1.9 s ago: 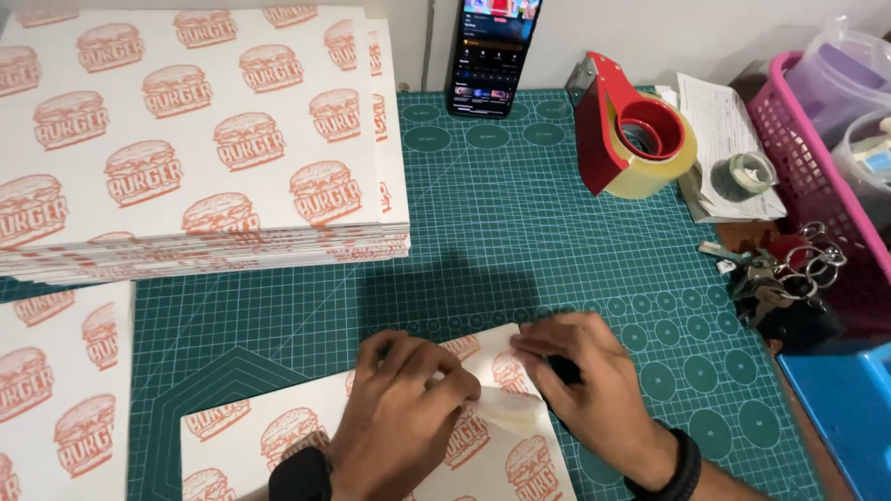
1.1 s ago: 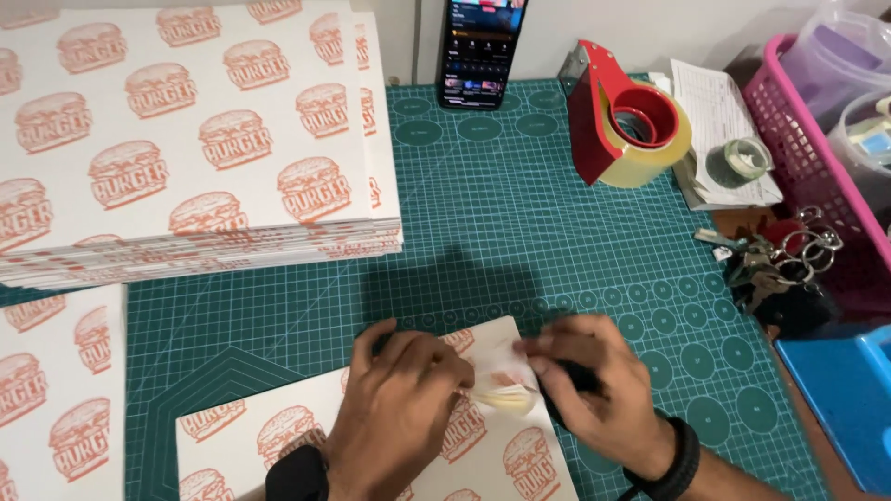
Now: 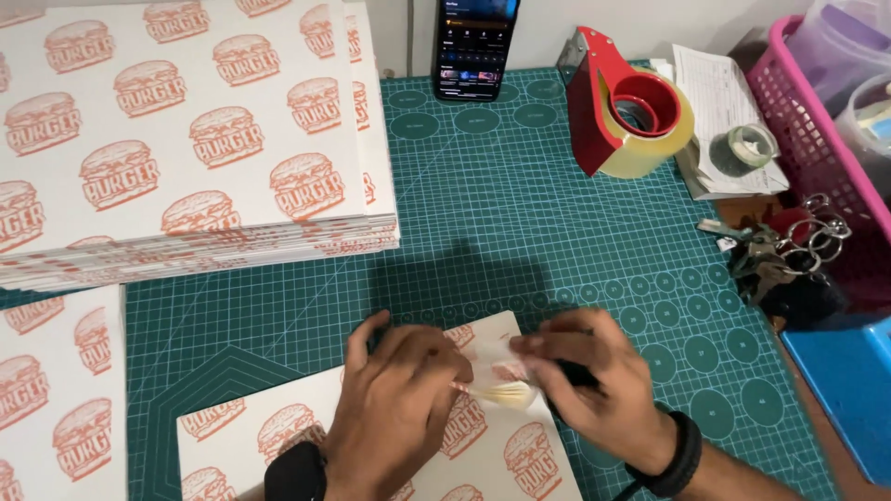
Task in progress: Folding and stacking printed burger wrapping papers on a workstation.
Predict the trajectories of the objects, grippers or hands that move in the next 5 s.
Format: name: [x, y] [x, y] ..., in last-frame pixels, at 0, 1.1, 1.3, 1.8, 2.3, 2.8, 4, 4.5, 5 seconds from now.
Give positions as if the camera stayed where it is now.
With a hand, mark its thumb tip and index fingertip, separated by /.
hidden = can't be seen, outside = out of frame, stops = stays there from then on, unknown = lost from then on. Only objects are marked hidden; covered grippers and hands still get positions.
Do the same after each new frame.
left hand: [446, 380]/[463, 382] [441, 386]/[461, 384] [449, 380]/[451, 368] [450, 388]/[456, 363] [448, 386]/[457, 371] [446, 387]/[461, 384] [450, 378]/[466, 388] [443, 387]/[463, 386] [439, 384]/[467, 392]
right hand: [528, 363]/[535, 342] [533, 352]/[535, 338] [514, 346]/[512, 323] [522, 344]/[522, 318] [528, 345]/[526, 322] [515, 355]/[525, 318] [514, 350]/[518, 326] [515, 343]/[516, 322] [510, 351]/[514, 324]

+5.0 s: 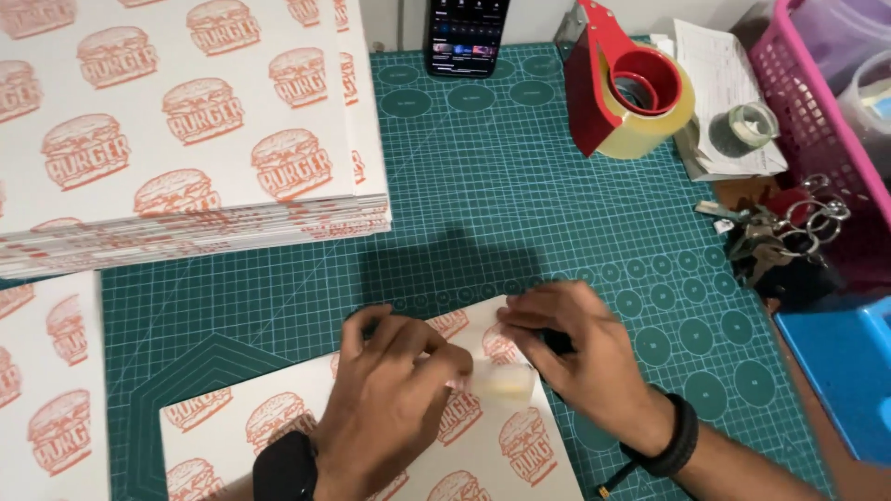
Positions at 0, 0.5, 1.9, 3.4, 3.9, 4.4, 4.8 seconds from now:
thin sheaf of burger-print wrapping papers: [49, 390] [49, 390] [49, 390] outside [91, 415] [225, 417] [325, 419]
stack of burger-print wrapping papers: [365, 424] [362, 424] [368, 475] [391, 468] [400, 480] [448, 500] [540, 431]
left hand: [433, 370]/[462, 378] [427, 366]/[458, 363] [476, 402]/[490, 406] outside unknown
right hand: [505, 335]/[509, 309] [515, 330]/[517, 297] [521, 434]/[489, 377] [515, 378]/[486, 368] [516, 383]/[487, 384] [523, 389]/[490, 388] [523, 388]/[490, 390]

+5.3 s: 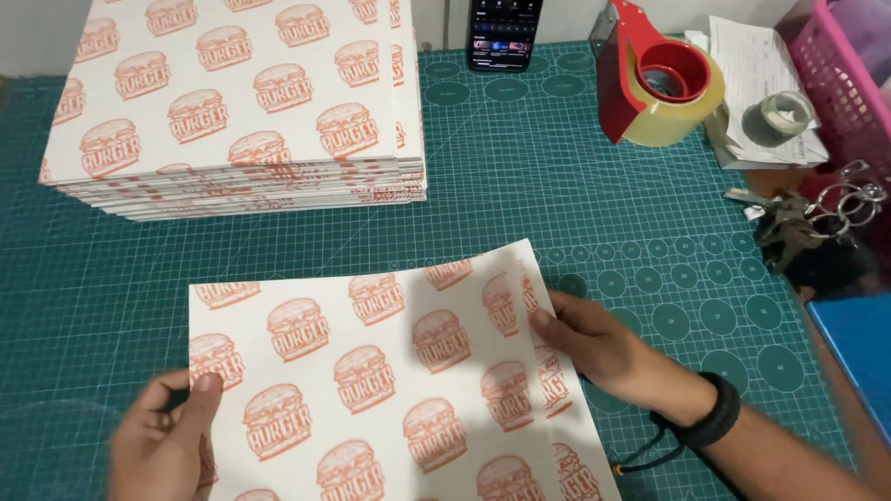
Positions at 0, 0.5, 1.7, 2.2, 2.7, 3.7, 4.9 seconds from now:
thin sheaf of burger-print wrapping papers: [379, 390] [394, 385] [781, 250] [767, 261] [810, 250] [811, 265] [799, 277]
stack of burger-print wrapping papers: [550, 383] hidden [405, 375] stops
left hand: [211, 375]/[210, 382] [236, 398]/[235, 392] [626, 163]/[616, 117] [620, 174]/[614, 120] [646, 171]/[652, 112] [651, 182]/[660, 126] [636, 199]/[647, 149]
right hand: [531, 318]/[493, 325] [523, 341]/[493, 320] outside outside outside outside [885, 414]/outside

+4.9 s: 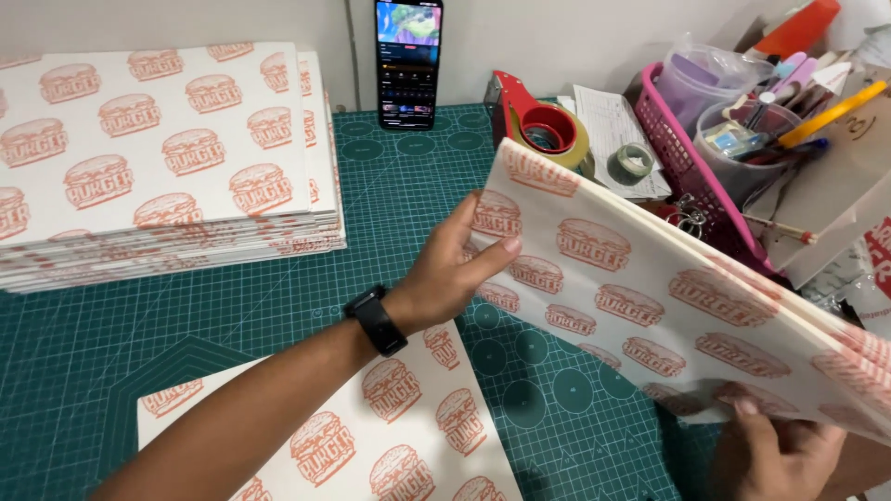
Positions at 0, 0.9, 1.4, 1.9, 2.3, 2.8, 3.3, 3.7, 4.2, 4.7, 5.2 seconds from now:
thin sheaf of burger-print wrapping papers: [661, 292] [197, 112] [137, 112] [148, 138] [119, 136] [115, 137] [115, 142] [115, 147] [84, 146] [91, 131] [110, 132]
left hand: [517, 241]/[524, 199] outside outside unknown
right hand: [739, 398]/[796, 381] [353, 105]/[361, 100] [250, 100]/[255, 98] [264, 115]/[271, 118] [274, 117]/[280, 121] [271, 120]/[280, 126] [266, 119]/[276, 125] [305, 92]/[301, 76] [235, 214]/[237, 202] [219, 214]/[234, 199] [226, 208]/[235, 196]

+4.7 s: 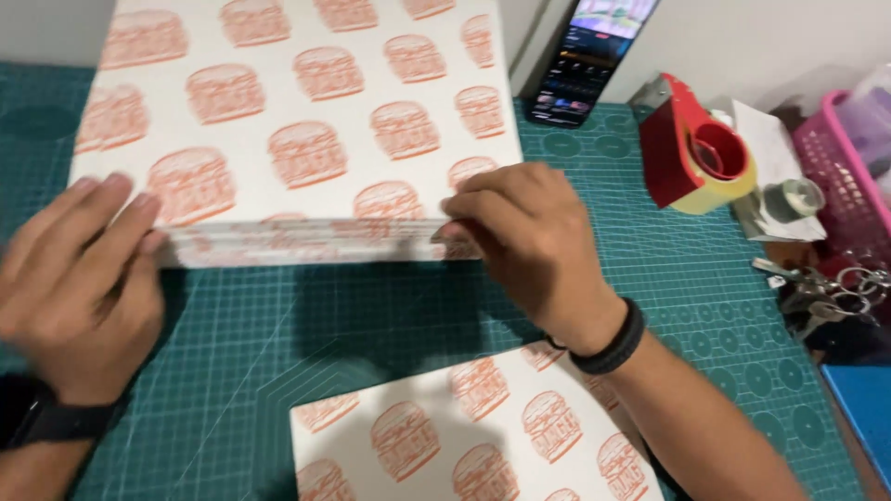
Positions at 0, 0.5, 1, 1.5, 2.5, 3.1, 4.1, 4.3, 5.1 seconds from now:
thin sheaf of burger-print wrapping papers: [299, 104] [300, 106] [302, 108] [295, 107] [302, 117] [302, 109] [302, 110] [304, 110] [324, 112]
right hand: [442, 227]/[451, 208] [443, 219]/[454, 205] [441, 221]/[454, 208] [427, 80]/[426, 63] [420, 53]/[417, 31] [529, 178]/[526, 161] [511, 225]/[521, 202] [513, 223]/[526, 197] [524, 215]/[529, 199]

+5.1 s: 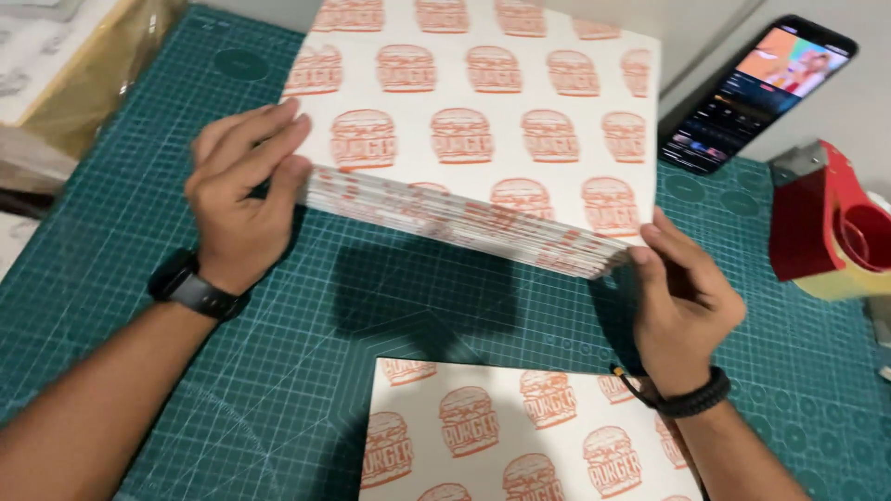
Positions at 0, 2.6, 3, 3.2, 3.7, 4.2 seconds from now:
stack of burger-print wrapping papers: [522, 443] [522, 443] [522, 443] [522, 443] [512, 420] [518, 425]
right hand: [639, 245]/[650, 231] outside [729, 400]/[729, 367] [703, 434]/[695, 412] [682, 432]/[697, 411] [699, 442]/[701, 431]

